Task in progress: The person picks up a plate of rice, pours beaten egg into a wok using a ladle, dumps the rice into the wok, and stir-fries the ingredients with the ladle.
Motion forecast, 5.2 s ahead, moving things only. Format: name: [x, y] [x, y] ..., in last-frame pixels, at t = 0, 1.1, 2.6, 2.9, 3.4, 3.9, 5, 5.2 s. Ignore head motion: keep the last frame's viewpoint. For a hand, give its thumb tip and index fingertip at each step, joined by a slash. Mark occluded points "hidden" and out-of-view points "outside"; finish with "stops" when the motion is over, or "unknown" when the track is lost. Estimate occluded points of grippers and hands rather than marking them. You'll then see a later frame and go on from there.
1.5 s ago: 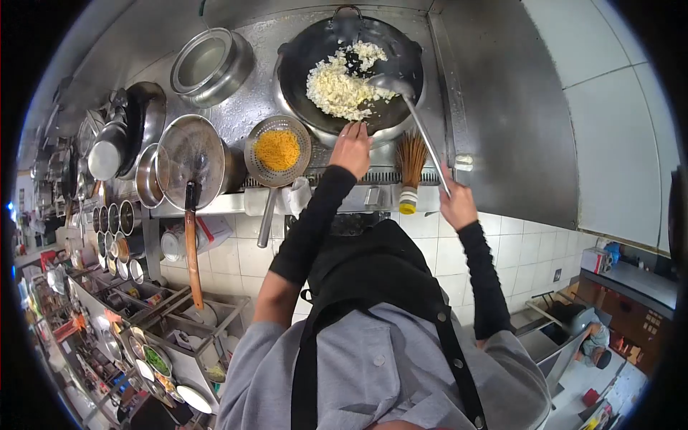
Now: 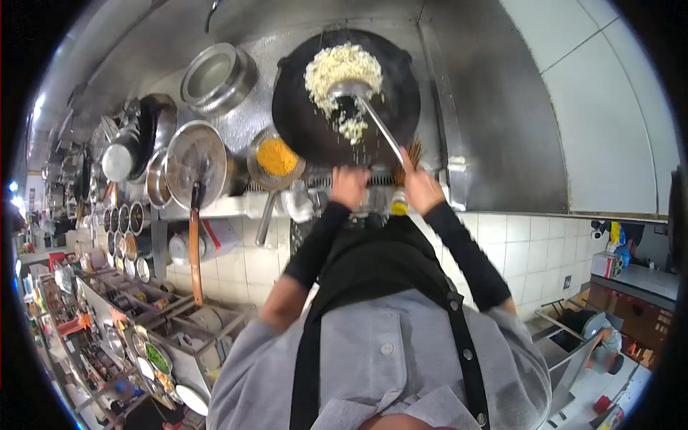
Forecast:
large black wok: [346, 99] [345, 87] stops
long steel ladle with wooden handle: [378, 124] [361, 103] [370, 113] [388, 121] [399, 122] [385, 118] [355, 115] [388, 142]
left hand: [367, 172]/[365, 172] [303, 254]/[306, 254] [308, 245]/[307, 252] [401, 234]/[389, 213] [490, 293]/[486, 269] [497, 305]/[492, 284] [353, 139]/[346, 136] [363, 136]/[359, 143]
right hand: [413, 185]/[408, 151] [365, 125]/[364, 123] [379, 137]/[376, 133] [397, 148]/[395, 146] [403, 144]/[403, 142] [388, 132]/[387, 133] [383, 148]/[378, 126] [434, 189]/[422, 157]

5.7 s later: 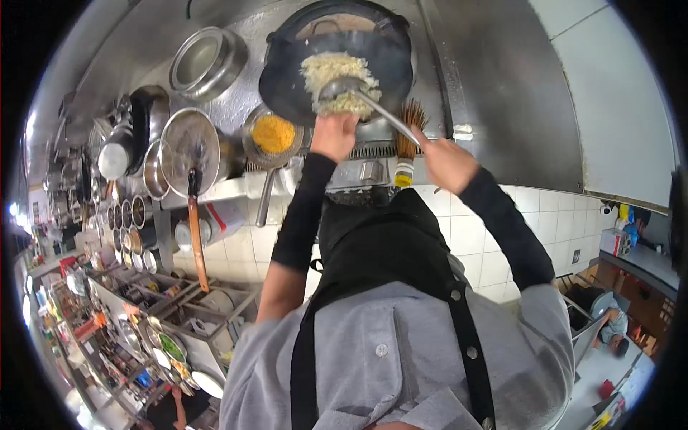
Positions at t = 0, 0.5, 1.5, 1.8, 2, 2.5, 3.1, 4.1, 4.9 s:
large black wok: [335, 75] [338, 57] [333, 50] [333, 50] [333, 50] [333, 50] [333, 50] [333, 50] [340, 61]
long steel ladle with wooden handle: [384, 113] [376, 93] [356, 70] [368, 57] [360, 65] [366, 90] [370, 61] [385, 72] [395, 105]
left hand: [356, 126]/[351, 133] [359, 123]/[358, 126] [315, 178]/[310, 160] [314, 172]/[310, 155] [316, 172]/[314, 156] [310, 169]/[309, 155] [317, 171]/[318, 159] [324, 137]/[320, 127] [358, 124]/[361, 126]
right hand: [433, 160]/[417, 125] [419, 146]/[408, 111] [363, 90]/[363, 85] [372, 76]/[375, 78] [365, 81]/[368, 84] [380, 118]/[377, 114] [379, 85]/[380, 83] [392, 103]/[391, 102] [439, 162]/[431, 125]

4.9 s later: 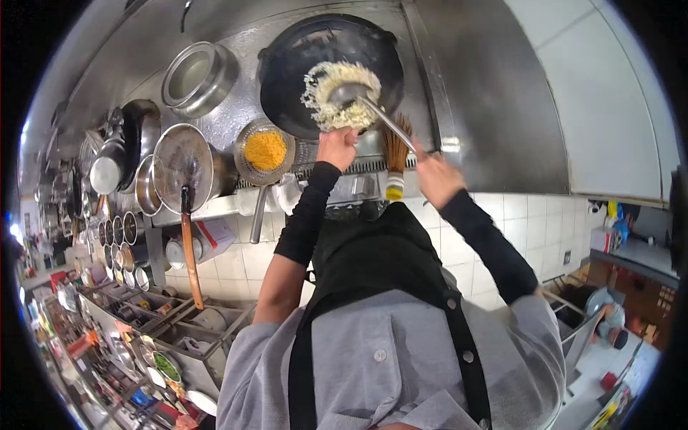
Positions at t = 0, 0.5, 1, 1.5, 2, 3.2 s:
large black wok: [331, 77] [331, 88] [331, 92] [328, 69] stops
long steel ladle with wooden handle: [387, 120] [369, 119] [373, 116] [371, 85] [351, 89] [349, 94]
left hand: [350, 139]/[353, 142] [346, 169]/[348, 168] [351, 167]/[353, 167] [352, 164]/[351, 146] [333, 180]/[334, 159] [298, 203]/[297, 194]
right hand: [430, 174]/[421, 139] [406, 171]/[401, 139] [416, 178]/[409, 146] [372, 108]/[374, 112] [356, 116]/[357, 113] [363, 109]/[364, 111]

